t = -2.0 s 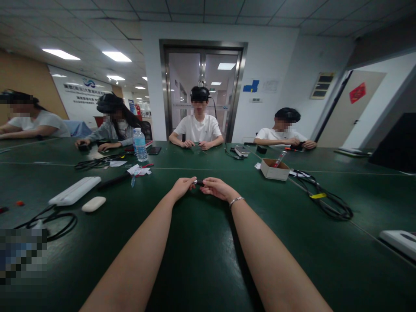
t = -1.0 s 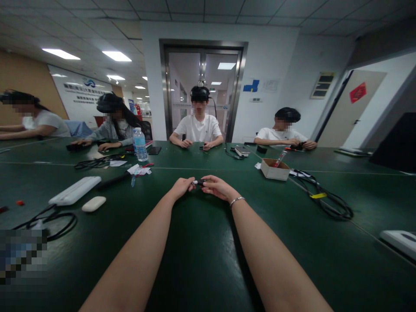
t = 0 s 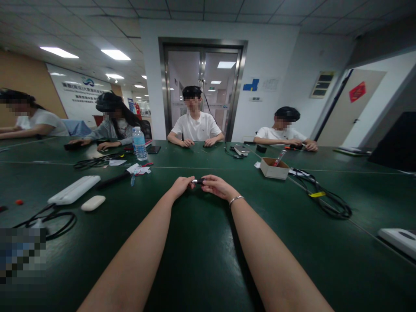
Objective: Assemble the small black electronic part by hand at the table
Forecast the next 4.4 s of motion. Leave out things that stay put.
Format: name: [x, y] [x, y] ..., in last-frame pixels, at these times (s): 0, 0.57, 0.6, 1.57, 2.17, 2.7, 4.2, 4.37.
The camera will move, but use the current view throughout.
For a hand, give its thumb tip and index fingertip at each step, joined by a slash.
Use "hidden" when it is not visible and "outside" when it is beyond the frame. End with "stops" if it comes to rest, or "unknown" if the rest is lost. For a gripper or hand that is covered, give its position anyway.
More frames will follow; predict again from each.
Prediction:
left hand: [194, 176]/[194, 187] [196, 180]/[195, 184] [196, 180]/[195, 184] [196, 178]/[195, 179] stops

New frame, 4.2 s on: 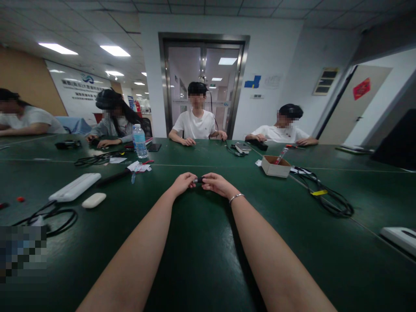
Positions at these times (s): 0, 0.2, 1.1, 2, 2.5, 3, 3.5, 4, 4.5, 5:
right hand: [202, 181]/[204, 177] [202, 181]/[204, 177] [203, 180]/[204, 176] [203, 181]/[204, 176] [202, 181]/[204, 177] [203, 173]/[204, 182] [202, 179]/[203, 179] [204, 176]/[204, 179] [203, 173]/[206, 185] [206, 170]/[204, 182]

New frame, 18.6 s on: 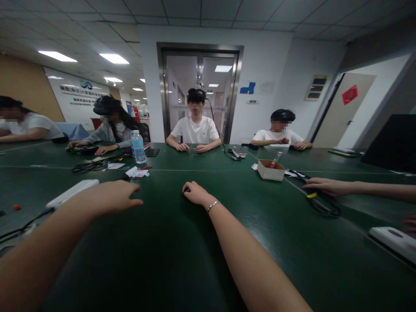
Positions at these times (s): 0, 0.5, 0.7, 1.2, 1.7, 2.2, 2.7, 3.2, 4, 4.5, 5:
small black electronic part: [187, 189] [192, 187] [194, 186] [199, 185] [199, 184] [200, 185] [199, 182] [198, 183] [198, 184] [198, 184] [202, 183]
right hand: [185, 193]/[184, 192] [194, 192]/[193, 183] [197, 192]/[195, 189] [201, 190]/[200, 186] [201, 189]/[201, 186] [198, 189]/[200, 186] [200, 186]/[200, 183] [201, 185]/[199, 180] [202, 184]/[201, 179] [202, 185]/[201, 179] [204, 178]/[205, 181]

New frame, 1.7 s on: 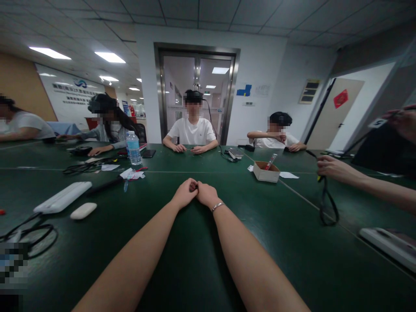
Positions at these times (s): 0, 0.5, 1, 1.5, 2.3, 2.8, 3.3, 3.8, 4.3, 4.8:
left hand: [198, 190]/[198, 185] [194, 184]/[193, 179] [196, 187]/[197, 183] [192, 186]/[193, 183] [192, 181]/[191, 187] [191, 181]/[189, 191] [195, 187]/[194, 183] [196, 186]/[193, 186] [192, 181]/[189, 192] [194, 184]/[192, 183]
right hand: [197, 191]/[197, 188] [194, 191]/[197, 188] [197, 188]/[196, 185] [197, 187]/[195, 182] [199, 186]/[197, 181] [199, 187]/[197, 181] [200, 180]/[201, 183] [199, 183]/[199, 183] [198, 186]/[198, 183] [198, 181]/[200, 184]

